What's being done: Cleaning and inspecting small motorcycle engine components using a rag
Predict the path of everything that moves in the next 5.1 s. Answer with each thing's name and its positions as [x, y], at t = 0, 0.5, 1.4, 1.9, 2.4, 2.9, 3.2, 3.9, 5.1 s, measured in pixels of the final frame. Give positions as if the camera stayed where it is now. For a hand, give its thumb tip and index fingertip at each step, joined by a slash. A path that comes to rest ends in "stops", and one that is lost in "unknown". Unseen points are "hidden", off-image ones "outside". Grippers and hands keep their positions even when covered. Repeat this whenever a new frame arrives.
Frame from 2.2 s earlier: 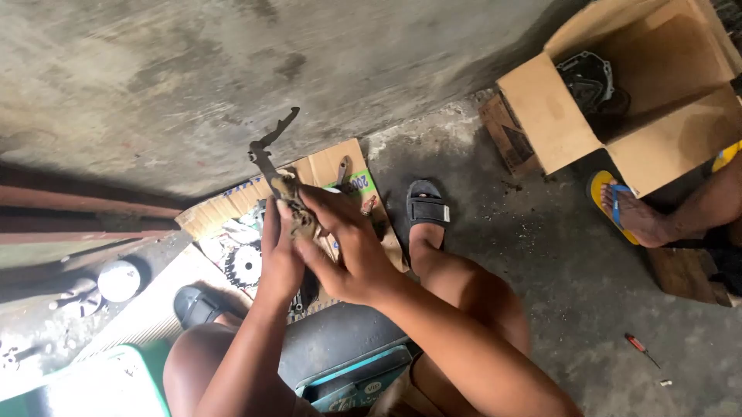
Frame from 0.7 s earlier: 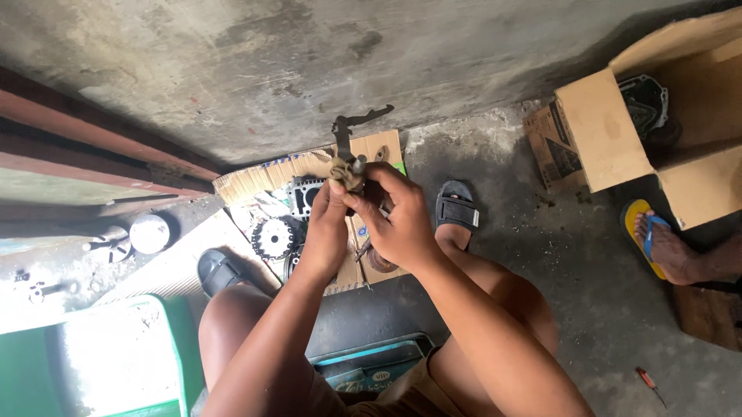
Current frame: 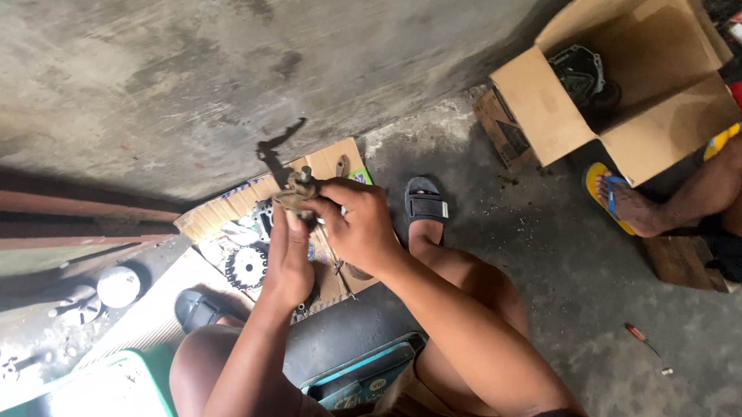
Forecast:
metal gear shift shaft with hooked arm: [283, 176] [283, 178] [293, 179] [292, 184] [305, 195] [289, 183] [290, 191] [264, 177] [304, 192]
dirty brown rag: [292, 200] [296, 195] [302, 204] [304, 209] [294, 213] [299, 202] [293, 212] [290, 193] [289, 215]
left hand: [294, 210]/[287, 177] [288, 204]/[313, 200] [294, 210]/[320, 176] [291, 221]/[327, 186] [257, 229]/[304, 190] [285, 214]/[324, 185] [262, 217]/[332, 238] [269, 218]/[311, 193] [260, 220]/[292, 244]
right hand: [303, 194]/[311, 205] [304, 196]/[301, 212] [289, 210]/[301, 203] [301, 209]/[307, 215] [292, 237]/[279, 198] [297, 213]/[302, 204] [290, 216]/[299, 220] [287, 205]/[297, 210] [301, 229]/[303, 213]

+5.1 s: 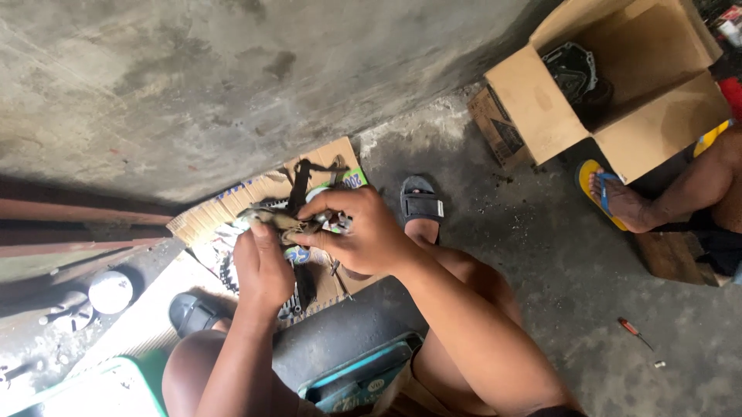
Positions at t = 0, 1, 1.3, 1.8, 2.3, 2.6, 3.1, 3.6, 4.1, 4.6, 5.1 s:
metal gear shift shaft with hooked arm: [297, 197] [274, 196] [275, 199] [280, 183] [264, 210] [269, 226] [270, 229] [273, 229] [275, 226] [282, 222] [270, 225]
dirty brown rag: [282, 221] [293, 154] [298, 166] [263, 200] [268, 204] [269, 179] [267, 212] [259, 208] [280, 184] [287, 184] [271, 203]
left hand: [252, 226]/[286, 249] [260, 228]/[277, 207] [251, 222]/[271, 202] [248, 174]/[299, 194] [237, 204]/[270, 218] [239, 222]/[270, 238] [250, 227]/[271, 254] [246, 224]/[264, 250] [252, 225]/[271, 252] [261, 219]/[280, 243] [248, 220]/[271, 242]
right hand: [295, 235]/[296, 219] [315, 181]/[298, 180] [323, 174]/[301, 175] [286, 216]/[277, 210] [298, 224]/[272, 215] [309, 209]/[271, 206] [308, 220]/[270, 211] [312, 217]/[272, 207] [325, 196]/[297, 171] [323, 205]/[299, 177] [299, 221]/[292, 212]

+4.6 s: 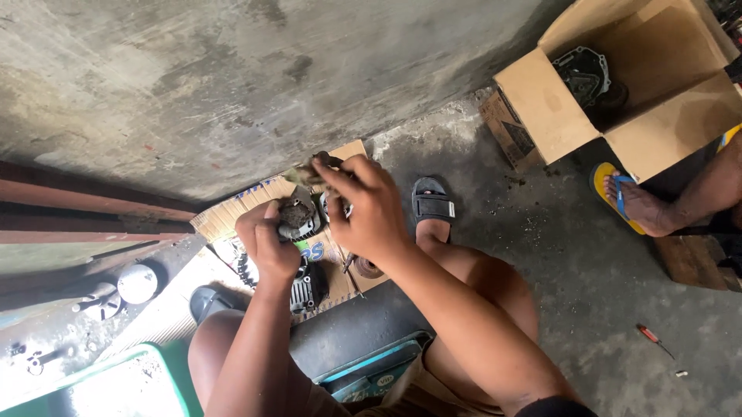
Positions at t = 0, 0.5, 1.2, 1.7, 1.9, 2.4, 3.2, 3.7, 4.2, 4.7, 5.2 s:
dirty brown rag: [304, 175] [289, 192] [311, 174] [299, 187] [320, 175] [301, 184] [304, 192] [308, 199] [311, 184] [310, 183] [316, 175]
left hand: [279, 208]/[296, 232] [267, 209]/[288, 230] [274, 208]/[283, 230] [277, 211]/[292, 237] [282, 213]/[296, 239] [273, 211]/[288, 239] [272, 220]/[283, 249] [281, 220]/[287, 248] [280, 218]/[289, 246] [278, 219]/[285, 247] [276, 224]/[283, 252]
right hand: [336, 195]/[315, 167] [314, 209]/[308, 200] [306, 202]/[314, 180] [312, 211]/[301, 204] [333, 187]/[323, 183] [311, 203]/[304, 193] [318, 207]/[314, 200] [318, 209]/[315, 203] [318, 198]/[318, 196] [319, 195]/[318, 194] [320, 190]/[317, 191]

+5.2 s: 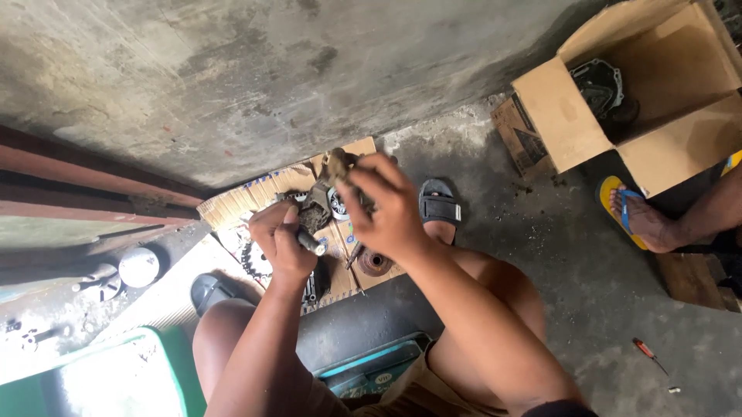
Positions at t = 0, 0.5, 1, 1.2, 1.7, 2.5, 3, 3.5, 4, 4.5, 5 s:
metal gear shift shaft with hooked arm: [314, 210] [312, 215] [314, 215] [312, 216] [309, 219] [321, 209] [323, 216] [342, 202] [348, 195] [338, 193] [325, 188]
dirty brown rag: [337, 167] [322, 186] [333, 176] [331, 180] [321, 189] [347, 160] [360, 161] [375, 154] [358, 165] [372, 142] [354, 156]
left hand: [293, 213]/[296, 242] [289, 214]/[293, 243] [292, 218]/[294, 242] [291, 216]/[292, 242] [288, 219]/[294, 243] [298, 213]/[300, 241] [299, 226]/[300, 245] [315, 220]/[318, 233] [354, 203]/[359, 205] [338, 194]/[357, 193] [323, 189]/[344, 188]
right hand: [341, 181]/[337, 183] [338, 197]/[332, 198] [343, 185]/[334, 186] [345, 186]/[336, 187] [336, 199]/[327, 196] [346, 176]/[347, 162] [352, 166]/[359, 163] [373, 157]/[377, 163] [363, 173]/[359, 166] [381, 160]/[379, 147] [360, 171]/[361, 162]

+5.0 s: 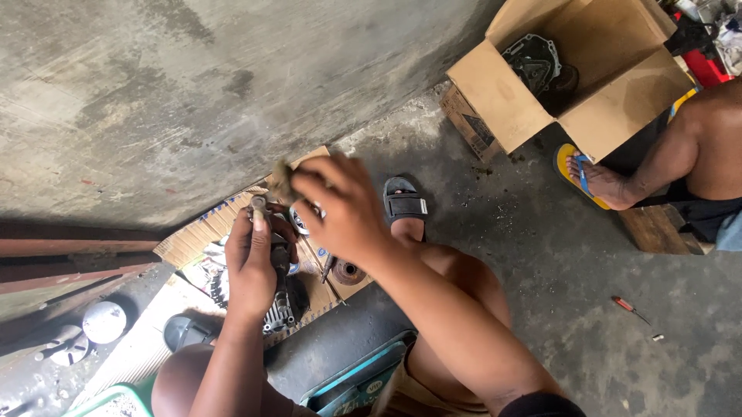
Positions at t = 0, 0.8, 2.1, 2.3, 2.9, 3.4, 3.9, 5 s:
metal gear shift shaft with hooked arm: [262, 217] [267, 246] [253, 238] [258, 242] [234, 244] [256, 250] [260, 239] [251, 231]
dirty brown rag: [282, 181] [250, 210] [251, 223] [254, 222] [254, 236] [254, 215] [273, 190] [306, 160]
left hand: [259, 218]/[284, 212] [225, 221]/[229, 201] [221, 224]/[234, 194] [221, 222]/[237, 195] [186, 248]/[221, 194] [217, 228]/[229, 196] [229, 228]/[236, 201] [228, 229]/[233, 203]
right hand: [292, 193]/[289, 186] [271, 224]/[259, 211] [274, 234]/[261, 233] [276, 229]/[262, 226] [276, 241]/[261, 239] [273, 221]/[265, 223] [285, 197]/[280, 197] [318, 163]/[307, 179]

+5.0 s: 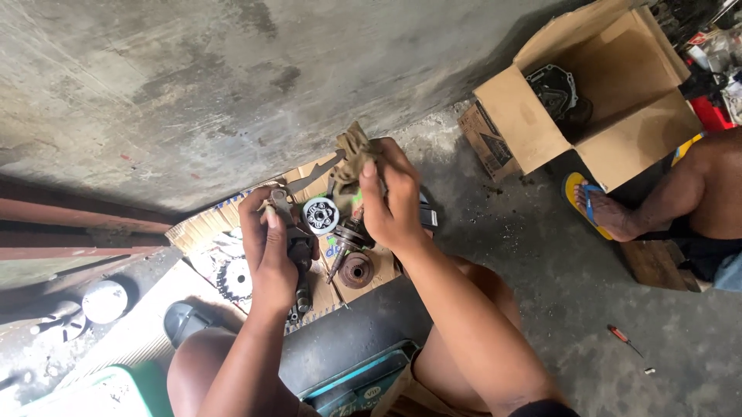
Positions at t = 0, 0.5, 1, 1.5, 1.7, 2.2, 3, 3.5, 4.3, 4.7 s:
metal gear shift shaft with hooked arm: [288, 220] [300, 221] [306, 223] [305, 224] [298, 224] [299, 224] [296, 223] [300, 223] [297, 222] [286, 221]
dirty brown rag: [352, 156] [363, 162] [352, 159] [353, 158] [366, 146] [356, 160] [377, 137] [353, 161] [381, 132] [327, 159]
left hand: [268, 215]/[273, 191] [280, 216]/[290, 194] [287, 216]/[303, 199] [286, 213]/[304, 202] [279, 212]/[295, 201] [277, 211]/[309, 209] [271, 209]/[301, 211] [277, 212]/[307, 213] [273, 209]/[303, 209] [265, 206]/[295, 206]
right hand: [366, 161]/[349, 175] [361, 163]/[354, 186] [366, 155]/[354, 179] [358, 150]/[343, 182] [369, 139]/[352, 166] [350, 162]/[349, 186] [375, 135]/[363, 149] [343, 159]/[352, 176] [376, 134]/[370, 138] [319, 179]/[330, 173]

